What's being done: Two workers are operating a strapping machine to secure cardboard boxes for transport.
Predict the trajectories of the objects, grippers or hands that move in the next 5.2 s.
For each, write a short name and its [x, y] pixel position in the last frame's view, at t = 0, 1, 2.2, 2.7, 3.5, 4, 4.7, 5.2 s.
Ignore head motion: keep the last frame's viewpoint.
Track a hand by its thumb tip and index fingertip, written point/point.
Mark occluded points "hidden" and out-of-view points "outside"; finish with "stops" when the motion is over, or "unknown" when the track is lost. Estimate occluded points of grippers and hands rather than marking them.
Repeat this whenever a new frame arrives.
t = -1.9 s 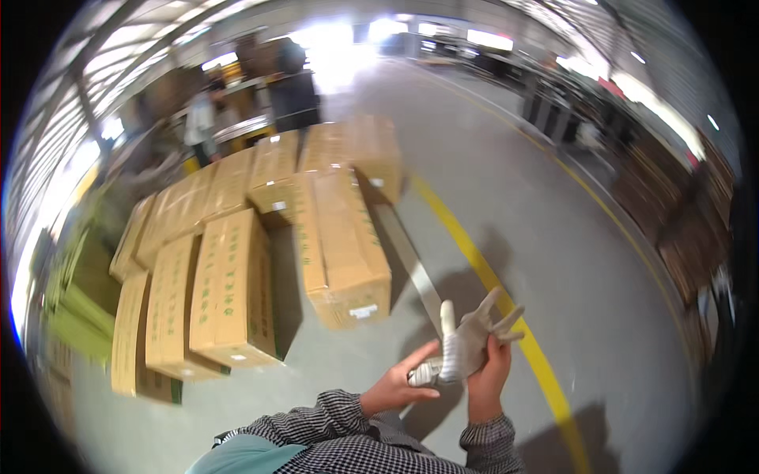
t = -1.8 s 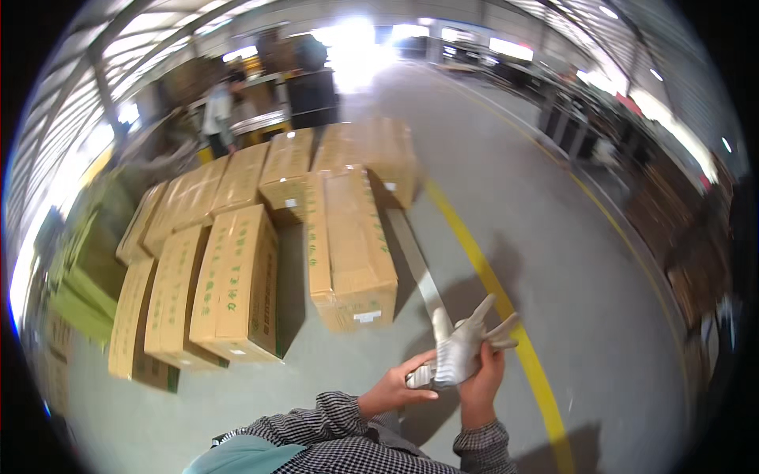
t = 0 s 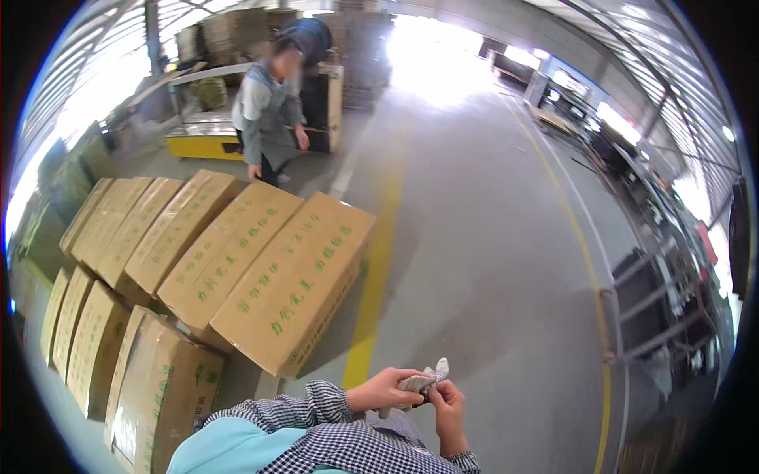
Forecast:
striped work glove: [415, 385] [415, 107] [357, 78] [367, 83] [364, 91] hidden hidden hidden
striped work glove: hidden hidden hidden hidden hidden [377, 92] [368, 92] [331, 99]
left hand: [422, 399]/[431, 382] [419, 108]/[415, 109] [363, 76]/[360, 75] [367, 88]/[366, 87] [347, 97]/[340, 99] [351, 92]/[339, 102] [369, 90]/[364, 90] [328, 97]/[322, 98]
right hand: [434, 387]/[433, 388] [421, 110]/[420, 112] [361, 76]/[361, 78] [382, 80]/[380, 78] [386, 85]/[384, 84] [362, 87]/[363, 89] [354, 83]/[354, 87] [327, 102]/[324, 101]

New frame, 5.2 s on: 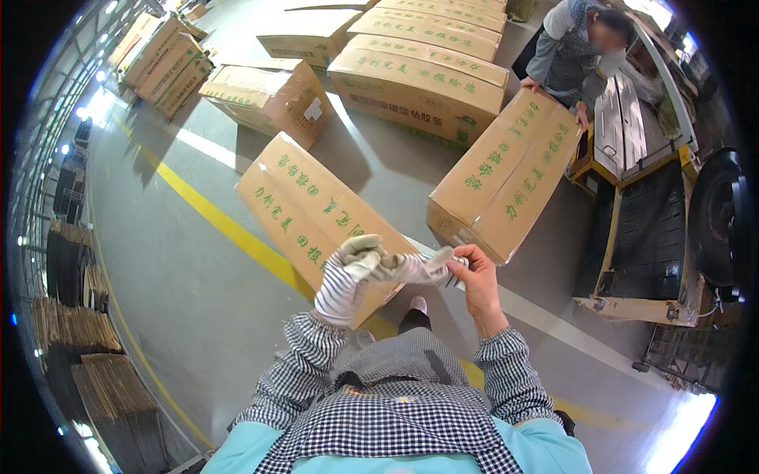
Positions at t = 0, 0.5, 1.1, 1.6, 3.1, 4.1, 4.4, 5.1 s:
long cardboard box with green print: [506, 172] [506, 172] [506, 172] [506, 172] [506, 172] [506, 172] [506, 172] [542, 93]
striped work glove: [417, 269] [524, 266] [588, 258] [519, 168] [590, 85] [590, 27] hidden hidden
left hand: [368, 253]/[375, 237] [502, 265]/[506, 251] [557, 208]/[557, 205] [473, 137]/[472, 127] [598, 85]/[597, 86] [606, 45]/[606, 45] [599, 62]/[597, 62] [524, 74]/[522, 77]
right hand: [450, 264]/[453, 254] [560, 257]/[566, 256] [615, 283]/[621, 286] [553, 181]/[557, 179] [594, 92]/[589, 91] [585, 18]/[571, 15] [583, 41]/[577, 43] [569, 131]/[573, 144]

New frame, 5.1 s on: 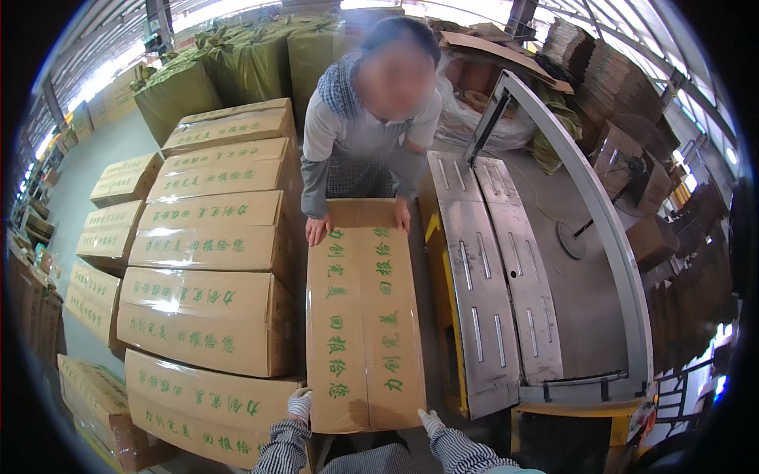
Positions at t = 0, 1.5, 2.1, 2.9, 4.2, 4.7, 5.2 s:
long cardboard box with green print: [364, 314] [384, 317] [412, 304] [384, 315] [460, 319] stops
left hand: [312, 393]/[313, 389] [327, 394]/[337, 395] [329, 378]/[338, 383] [305, 410]/[320, 410] [323, 389]/[315, 385] [343, 392]/[341, 386] outside
right hand: [416, 412]/[429, 410] [458, 390]/[447, 393] [495, 386]/[491, 391] [475, 376]/[474, 382] outside outside outside

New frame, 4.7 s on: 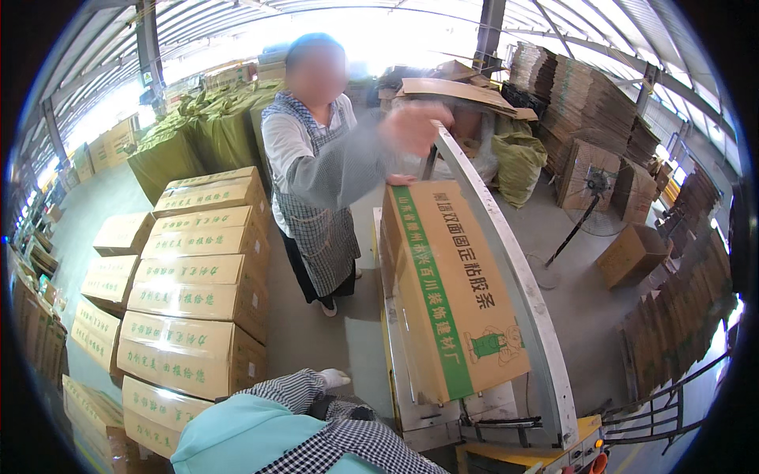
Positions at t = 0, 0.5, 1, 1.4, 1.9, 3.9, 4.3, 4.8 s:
long cardboard box with green print: [451, 284] [451, 284] [451, 284] [451, 284] [446, 269] [424, 292] [414, 298] [413, 314]
left hand: [348, 381]/[347, 378] [539, 450]/[579, 420] [444, 425]/[458, 418] [435, 405]/[445, 399] [420, 308]/[422, 296] [367, 231]/[361, 226] [355, 262]/[347, 258] [379, 324]/[382, 305]
right hand: [546, 456]/[563, 468] [546, 455]/[562, 468] [537, 462]/[558, 468] [540, 454]/[561, 463] [516, 423]/[537, 435] [464, 361]/[464, 367] [434, 371]/[449, 371] [451, 404]/[459, 401]

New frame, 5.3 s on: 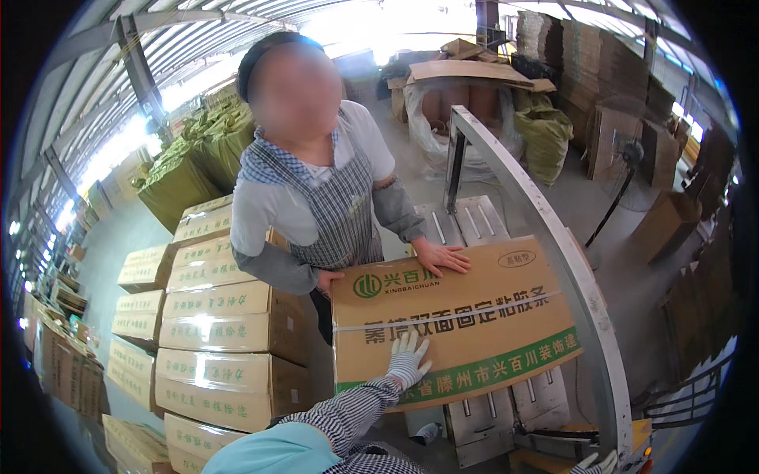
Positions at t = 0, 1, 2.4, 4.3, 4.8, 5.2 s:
long cardboard box with green print: [457, 320] [507, 316] stops
left hand: [429, 362]/[426, 339] [309, 364]/[311, 355] [344, 341]/[351, 346] [392, 378]/[401, 373] [308, 370]/[316, 372] [350, 370]/[358, 369]
right hand: [598, 449]/[611, 448] outside outside outside stops

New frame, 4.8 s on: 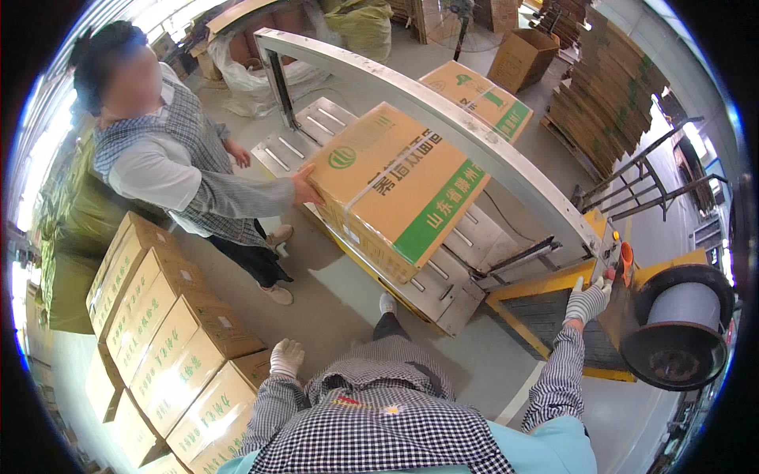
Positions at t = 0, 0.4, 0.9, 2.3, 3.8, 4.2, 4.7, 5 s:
long cardboard box with green print: [421, 160] [421, 160] [438, 150] [438, 136] [350, 201] [357, 212] [346, 207] [351, 208]
left hand: [281, 341]/[290, 338] [319, 306]/[323, 302] [446, 217]/[442, 208] [463, 195]/[453, 197] [358, 317]/[366, 327] [347, 329]/[365, 331] [347, 324]/[359, 332] [352, 321]/[361, 333]
right hand: [585, 280]/[603, 277] [583, 284]/[604, 280] [584, 288]/[607, 288] [574, 288]/[596, 290] [438, 318]/[437, 321] unknown

